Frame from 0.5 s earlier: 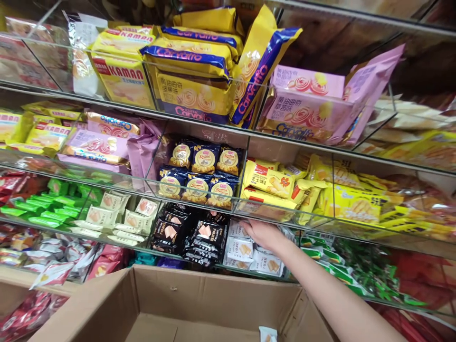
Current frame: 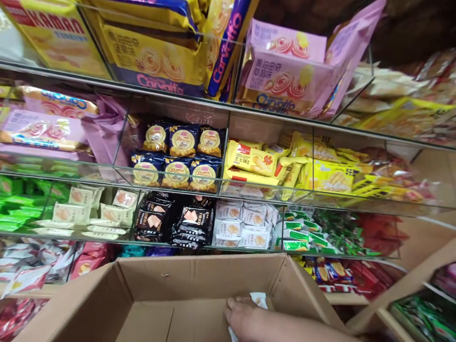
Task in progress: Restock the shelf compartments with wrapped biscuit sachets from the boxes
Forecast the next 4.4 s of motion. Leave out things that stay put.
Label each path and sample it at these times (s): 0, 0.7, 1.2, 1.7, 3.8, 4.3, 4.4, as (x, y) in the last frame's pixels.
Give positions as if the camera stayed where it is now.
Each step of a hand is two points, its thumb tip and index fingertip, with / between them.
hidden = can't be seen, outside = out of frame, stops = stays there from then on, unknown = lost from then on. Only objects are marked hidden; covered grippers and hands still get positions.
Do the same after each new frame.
white biscuit sachet: (234, 333) (211, 313) (217, 322) (211, 295) hidden hidden hidden
white biscuit sachet: hidden hidden hidden hidden outside (226, 309) (225, 322)
right hand: outside/(232, 328) (216, 287)/(221, 289) (215, 316)/(211, 287) (223, 311)/(221, 303) (255, 328)/(254, 331) (218, 305)/(219, 297) (219, 305)/(218, 312)

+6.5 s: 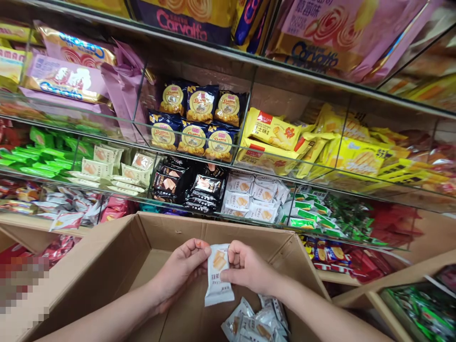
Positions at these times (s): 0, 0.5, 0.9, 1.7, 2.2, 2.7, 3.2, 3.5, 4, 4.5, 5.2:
white biscuit sachet: (219, 275) (264, 191) (262, 191) (262, 187) (263, 191) (263, 191) (263, 191) (263, 191) (263, 191) (263, 191) hidden
white biscuit sachet: hidden hidden hidden hidden hidden hidden (217, 268) (215, 263) (221, 251) (216, 255) (267, 186)
left hand: (210, 247)/(209, 252) (211, 259)/(211, 259) (211, 267)/(212, 266) (214, 282)/(213, 280) (212, 299)/(214, 295) (208, 305)/(213, 295) (217, 267)/(221, 278) (214, 259)/(217, 269) (211, 252)/(217, 251) (209, 249)/(216, 245) (213, 268)/(217, 264)
right hand: (222, 276)/(232, 260) (267, 181)/(273, 179) (264, 174)/(264, 171) (249, 185)/(254, 177) (236, 285)/(237, 276) (241, 320)/(237, 317) (220, 276)/(218, 270) (220, 275)/(219, 256) (230, 262)/(219, 251) (231, 256)/(222, 250) (277, 192)/(277, 189)

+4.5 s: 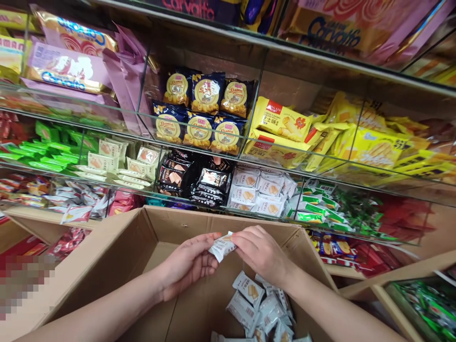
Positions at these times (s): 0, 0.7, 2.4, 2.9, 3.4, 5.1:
white biscuit sachet: (223, 247) (274, 179) hidden hidden hidden hidden
white biscuit sachet: (249, 289) (249, 289) (249, 289) (243, 280) (240, 273) (215, 258)
left hand: (216, 241)/(223, 237) (220, 259)/(224, 255) (218, 305)/(223, 291) unknown
right hand: (238, 248)/(230, 242) (284, 185)/(284, 182) (244, 227)/(243, 231) (244, 292)/(233, 281) (240, 277)/(234, 275) (234, 258)/(230, 244)

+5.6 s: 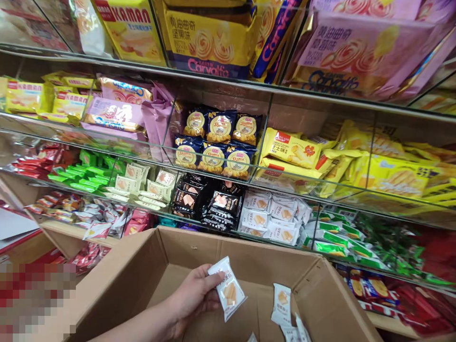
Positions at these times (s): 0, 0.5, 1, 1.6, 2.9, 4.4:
white biscuit sachet: (227, 288) (237, 276) (287, 231) (301, 212) (274, 205) hidden
left hand: (226, 271)/(221, 276) (228, 276)/(226, 268) (237, 291)/(237, 278) (242, 314)/(241, 308) (234, 333)/(236, 322) outside

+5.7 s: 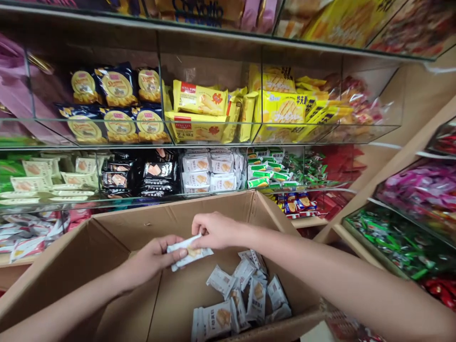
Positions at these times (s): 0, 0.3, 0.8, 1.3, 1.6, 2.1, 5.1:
white biscuit sachet: (190, 252) (197, 229) (207, 208) (231, 174) (228, 179) (225, 156) hidden
left hand: (190, 252)/(191, 256) (192, 223)/(192, 220) (199, 205)/(201, 200) (209, 218)/(211, 215) (215, 226)/(212, 222) (218, 157)/(220, 158) (199, 245)/(204, 241)
right hand: (193, 248)/(194, 236) (204, 220)/(209, 210) (215, 222)/(208, 209) (225, 191)/(229, 171) (222, 195)/(225, 176) (229, 190)/(226, 181) unknown

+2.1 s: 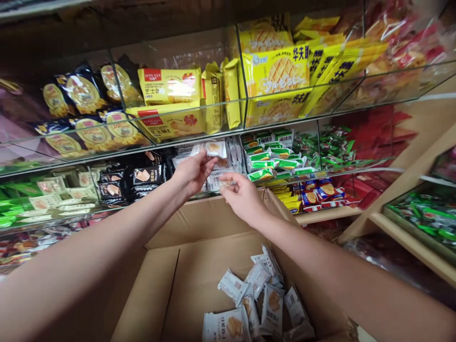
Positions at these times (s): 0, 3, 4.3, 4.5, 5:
white biscuit sachet: hidden hidden (191, 213) (191, 192) (189, 160)
left hand: (206, 153)/(208, 153) (194, 253)/(202, 247) (186, 223)/(189, 220) (181, 197)/(177, 198) (173, 149)/(171, 142)

